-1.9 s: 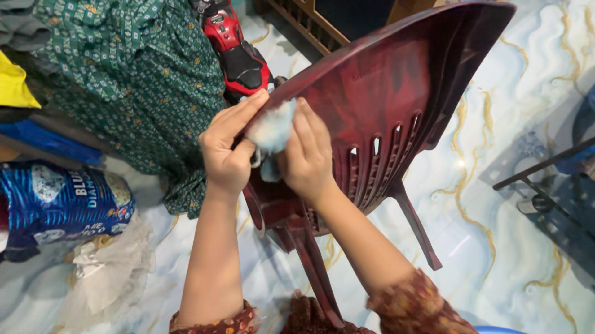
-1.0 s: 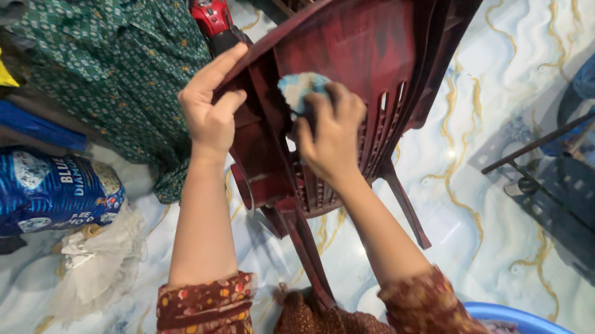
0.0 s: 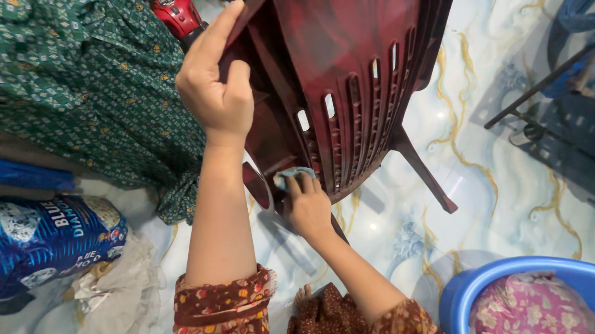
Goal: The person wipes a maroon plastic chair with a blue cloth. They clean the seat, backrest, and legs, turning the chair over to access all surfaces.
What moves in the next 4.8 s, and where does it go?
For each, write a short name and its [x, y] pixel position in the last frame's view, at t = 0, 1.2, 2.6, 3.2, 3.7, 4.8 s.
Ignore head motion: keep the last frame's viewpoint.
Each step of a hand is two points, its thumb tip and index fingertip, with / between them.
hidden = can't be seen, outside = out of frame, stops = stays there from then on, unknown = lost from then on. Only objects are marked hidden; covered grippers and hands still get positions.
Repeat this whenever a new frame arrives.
maroon plastic chair: [339, 97] [324, 105] [322, 118] [322, 116] [327, 120] [329, 135]
blue and white cloth: [294, 175] [292, 158] [287, 166] [320, 188] [313, 207] [296, 263]
left hand: [236, 63]/[235, 8] [241, 119]/[228, 102] [241, 113]/[229, 97] [243, 113]/[230, 98] [246, 113]/[232, 98] [244, 119]/[233, 105]
right hand: [288, 197]/[293, 175] [288, 181]/[287, 169] [297, 194]/[287, 164] [322, 202]/[317, 186] [292, 211]/[294, 195] [302, 241]/[292, 228]

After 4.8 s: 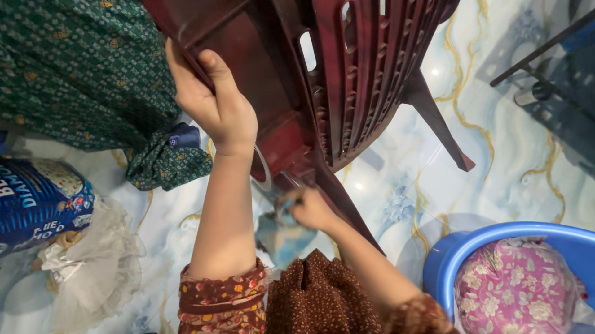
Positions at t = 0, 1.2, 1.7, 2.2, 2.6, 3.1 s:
maroon plastic chair: [325, 79] [367, 62] outside outside outside outside
blue and white cloth: [284, 232] outside outside outside outside outside
left hand: [207, 53]/[191, 32] [286, 100]/[262, 84] outside outside outside outside
right hand: [290, 209]/[279, 194] outside outside outside outside outside

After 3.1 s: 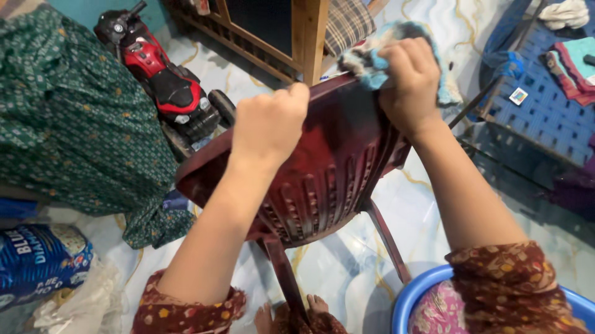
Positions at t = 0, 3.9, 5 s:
maroon plastic chair: [316, 172] [287, 158] [276, 156]
blue and white cloth: [386, 54] [338, 119] [306, 184]
right hand: [393, 69]/[384, 56] [333, 134]/[360, 115] [297, 195]/[292, 176]

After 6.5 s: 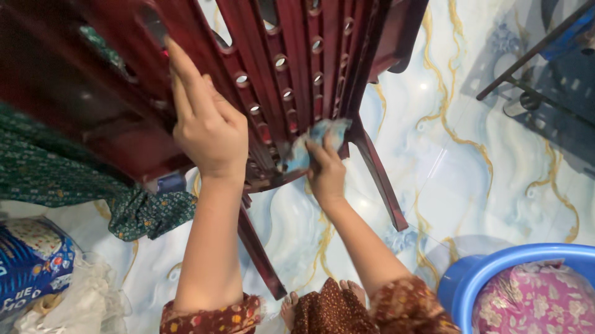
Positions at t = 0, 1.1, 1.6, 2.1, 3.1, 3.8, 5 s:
maroon plastic chair: [260, 83] [271, 90] [294, 96] [290, 108] [301, 107] [302, 106] [314, 105]
blue and white cloth: [316, 142] [283, 149] [290, 181] [362, 141] [359, 143] [288, 190] [314, 175]
left hand: [201, 85]/[170, 49] [204, 83]/[173, 41] [211, 80]/[184, 41] [217, 83]/[197, 45] [215, 85]/[188, 50] [209, 87]/[187, 55] [208, 78]/[200, 54]
right hand: [314, 158]/[309, 139] [265, 183]/[255, 171] [299, 196]/[296, 191] [365, 157]/[361, 150] [363, 158]/[357, 152] [284, 217]/[278, 210] [297, 199]/[296, 188]

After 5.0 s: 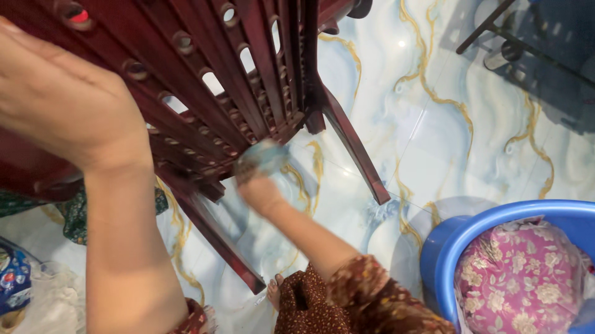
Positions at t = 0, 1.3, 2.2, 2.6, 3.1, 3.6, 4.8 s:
maroon plastic chair: [209, 83] [114, 2] outside outside [130, 53] [148, 40] [126, 62]
blue and white cloth: [261, 159] outside hidden outside hidden outside outside
left hand: [30, 54]/[11, 21] [143, 108]/[75, 68] unknown
right hand: [245, 185]/[243, 174] [193, 49]/[175, 20] unknown

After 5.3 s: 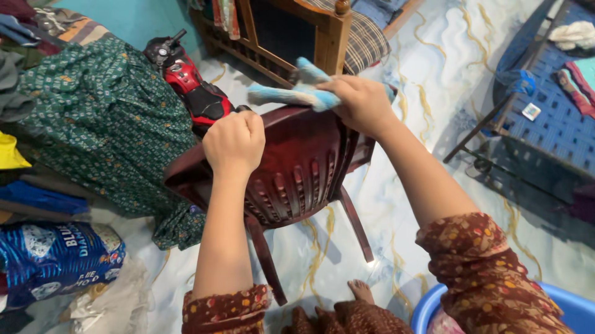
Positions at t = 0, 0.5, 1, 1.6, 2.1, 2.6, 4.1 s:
maroon plastic chair: [284, 172] [293, 163] [283, 175] [285, 176] [291, 173] [293, 174] [328, 167]
blue and white cloth: [302, 91] [312, 82] [305, 82] [386, 92] [359, 91] [355, 126] [369, 77]
left hand: [251, 113]/[251, 127] [232, 115]/[239, 117] [327, 90]/[320, 106] [324, 94]/[316, 105] [324, 92]/[317, 105] [321, 91]/[314, 104] [314, 129]/[287, 112]
right hand: [329, 102]/[320, 88] [341, 98]/[335, 77] [344, 108]/[337, 90] [390, 104]/[394, 88] [366, 115]/[362, 88] [365, 142]/[362, 117] [367, 71]/[370, 73]

